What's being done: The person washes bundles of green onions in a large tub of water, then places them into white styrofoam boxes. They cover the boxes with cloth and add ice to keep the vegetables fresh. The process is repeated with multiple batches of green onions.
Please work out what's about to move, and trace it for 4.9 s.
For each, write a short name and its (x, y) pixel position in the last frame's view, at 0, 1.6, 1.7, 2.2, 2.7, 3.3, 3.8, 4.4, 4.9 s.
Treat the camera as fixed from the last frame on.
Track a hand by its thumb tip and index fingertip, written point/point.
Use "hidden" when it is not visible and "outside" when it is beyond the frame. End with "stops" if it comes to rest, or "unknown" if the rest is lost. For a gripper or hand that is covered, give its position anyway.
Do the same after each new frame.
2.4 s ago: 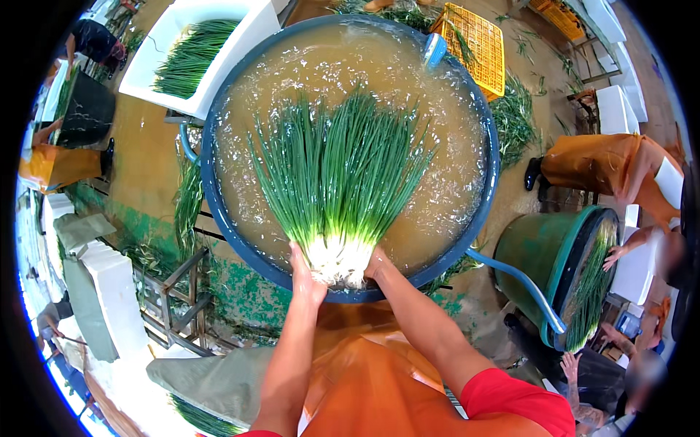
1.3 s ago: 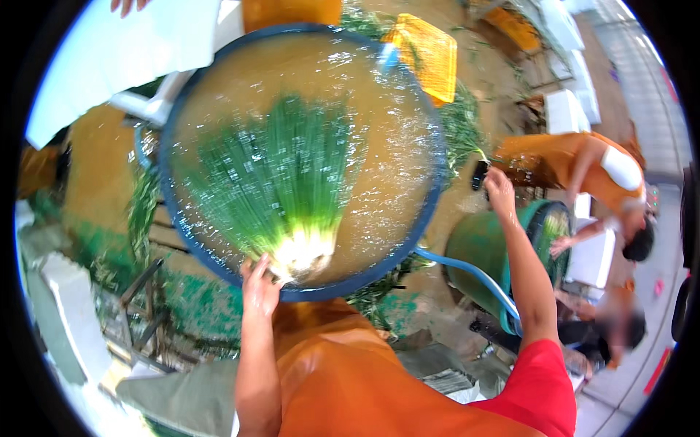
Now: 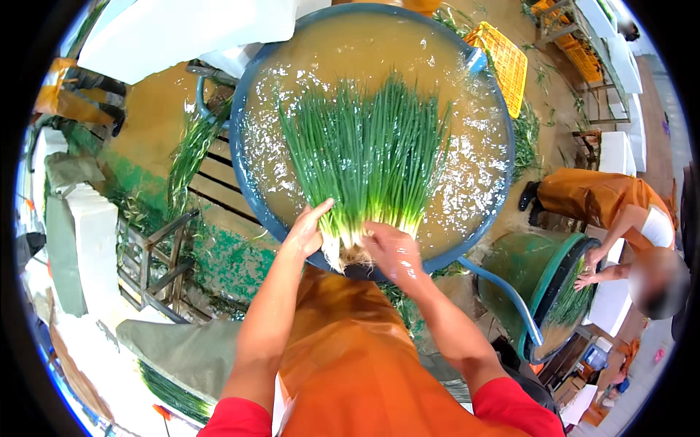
large bunch of green onions: (364, 169) (379, 170) (379, 159) (378, 172) (369, 186) (203, 352) (169, 411) (184, 417) (184, 417)
left hand: (329, 201)/(318, 199) (363, 227)/(348, 201) (369, 212)/(351, 178) (358, 229)/(344, 207) (355, 229)/(354, 210) (213, 366)/(207, 348) (189, 427)/(182, 415) (211, 435)/(215, 436) (200, 413)/(206, 423)
right hand: (371, 239)/(373, 228) (390, 235)/(394, 211) (381, 220)/(392, 196) (392, 228)/(392, 209) (362, 232)/(350, 232) (234, 353)/(234, 342) (195, 415)/(195, 407) (191, 416)/(188, 407) (181, 407)/(176, 410)

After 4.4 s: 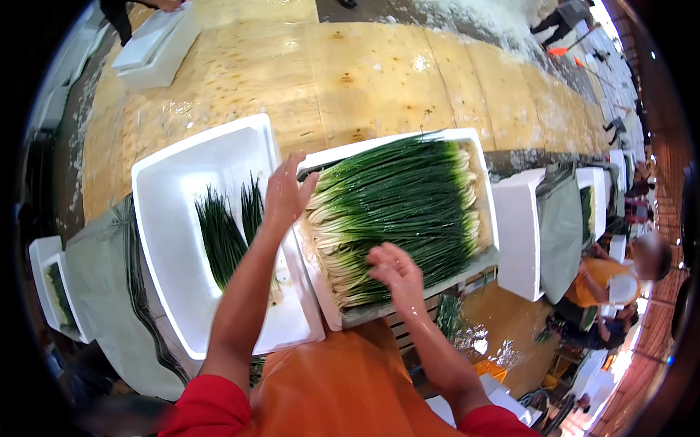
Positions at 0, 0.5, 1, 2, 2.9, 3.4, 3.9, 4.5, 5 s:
small bunch of green onions: (232, 240) (232, 240) (232, 240) (232, 240) (244, 246) (242, 247) (238, 255) (325, 362) outside
left hand: (317, 175)/(304, 158) (353, 192)/(332, 172) (384, 193)/(378, 169) (398, 233)/(391, 206) (256, 289)/(239, 291) (259, 288)/(249, 284) (227, 290)/(233, 288) (307, 404)/(317, 390) outside
right hand: (383, 264)/(385, 243) (394, 204)/(401, 176) (381, 187)/(383, 164) (388, 227)/(387, 201) (271, 291)/(283, 279) (266, 299)/(269, 292) (261, 295)/(257, 289) (338, 423)/(320, 402) outside

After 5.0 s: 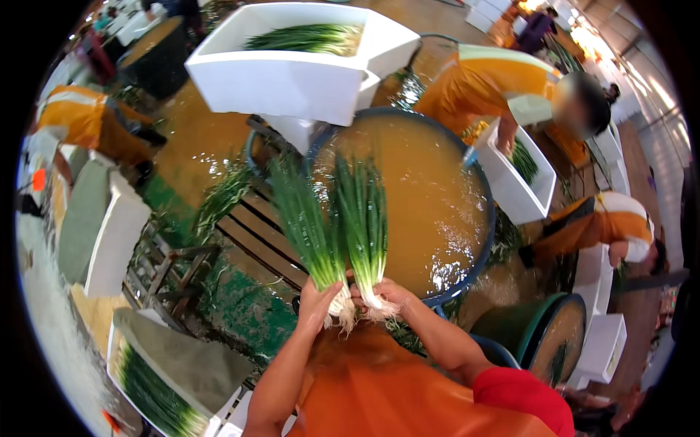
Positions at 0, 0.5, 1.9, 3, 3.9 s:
small bunch of green onions: (339, 240) (396, 207) (382, 245) (392, 250) (395, 241)
left hand: (341, 284)/(333, 271) (379, 252)/(381, 243) (373, 273)/(376, 270) (386, 280)/(387, 271) (387, 260)/(386, 249)
right hand: (373, 293)/(349, 276) (389, 247)/(388, 241) (390, 280)/(385, 282) (395, 194)/(392, 193) (391, 265)/(390, 262)

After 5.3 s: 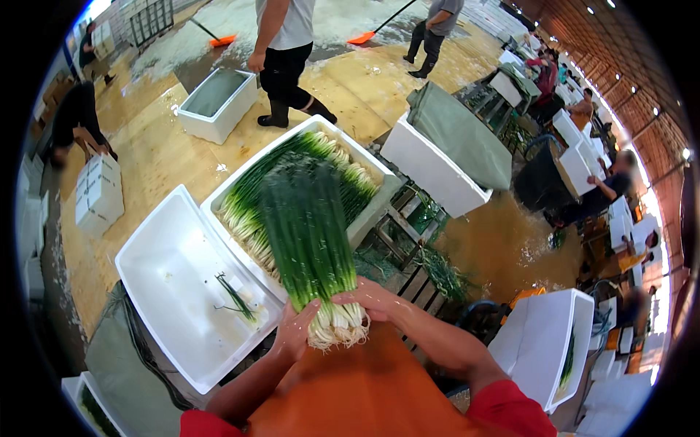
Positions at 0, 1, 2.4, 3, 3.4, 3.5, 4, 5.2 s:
small bunch of green onions: (312, 246) (323, 210) (323, 210) hidden hidden hidden hidden hidden
gray-green woven cloth: (374, 210) (374, 210) (374, 210) (355, 252) (363, 252) (356, 237) (296, 172) (295, 187)
left hand: (319, 302)/(319, 289) (379, 179)/(376, 179) (332, 248)/(328, 243) (348, 308)/(340, 309) (341, 346)/(330, 333) (312, 322)/(297, 309) (205, 223)/(201, 227) (259, 179)/(252, 189)
right hand: (334, 300)/(323, 287) (345, 147)/(335, 137) (367, 169)/(367, 155) (410, 221)/(408, 219) (429, 186)/(422, 183) (416, 167)/(405, 159) (331, 115)/(330, 110) (274, 171)/(280, 176)

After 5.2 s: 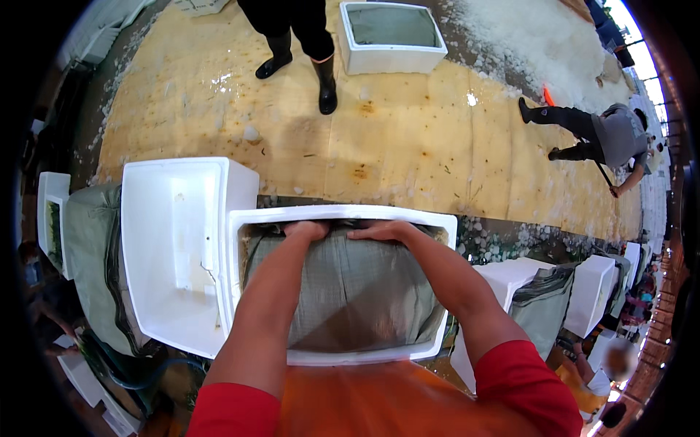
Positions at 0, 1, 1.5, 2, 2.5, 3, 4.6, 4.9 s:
white styrofoam box: (180, 251) (180, 251) (180, 251) (190, 253) (152, 365) (165, 426) outside outside
left hand: (329, 215)/(316, 208) (293, 240)/(284, 225) (293, 269)/(289, 256) (298, 392)/(294, 389) (256, 426)/(258, 417) outside outside (286, 420)/(287, 417)
right hand: (346, 237)/(355, 227) (405, 234)/(411, 224) (426, 230)/(426, 219) (227, 337)/(211, 318) (144, 423)/(133, 411) outside outside (218, 431)/(220, 429)

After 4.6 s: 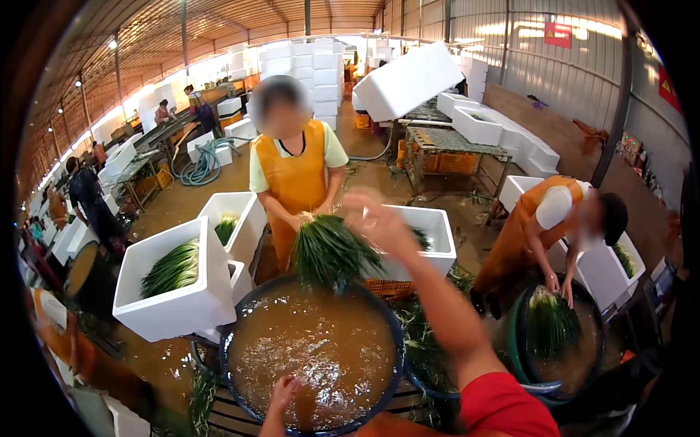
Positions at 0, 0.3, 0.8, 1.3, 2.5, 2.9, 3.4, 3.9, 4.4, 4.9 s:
white styrofoam box of green onions: (173, 279) (173, 279) (173, 279) (172, 280) (204, 407) stops
left hand: (294, 387)/(295, 387) outside (210, 394)/(210, 394) (206, 302)/(196, 283) outside outside (229, 425)/(226, 416) (235, 422)/(232, 414) (231, 414)/(232, 415) (233, 415)/(234, 415)
right hand: (350, 256)/(347, 241) (392, 394)/(391, 393) (376, 390)/(374, 386) outside (250, 413)/(238, 404) (250, 422)/(251, 414) (249, 423)/(246, 416) (250, 420)/(247, 414) stops

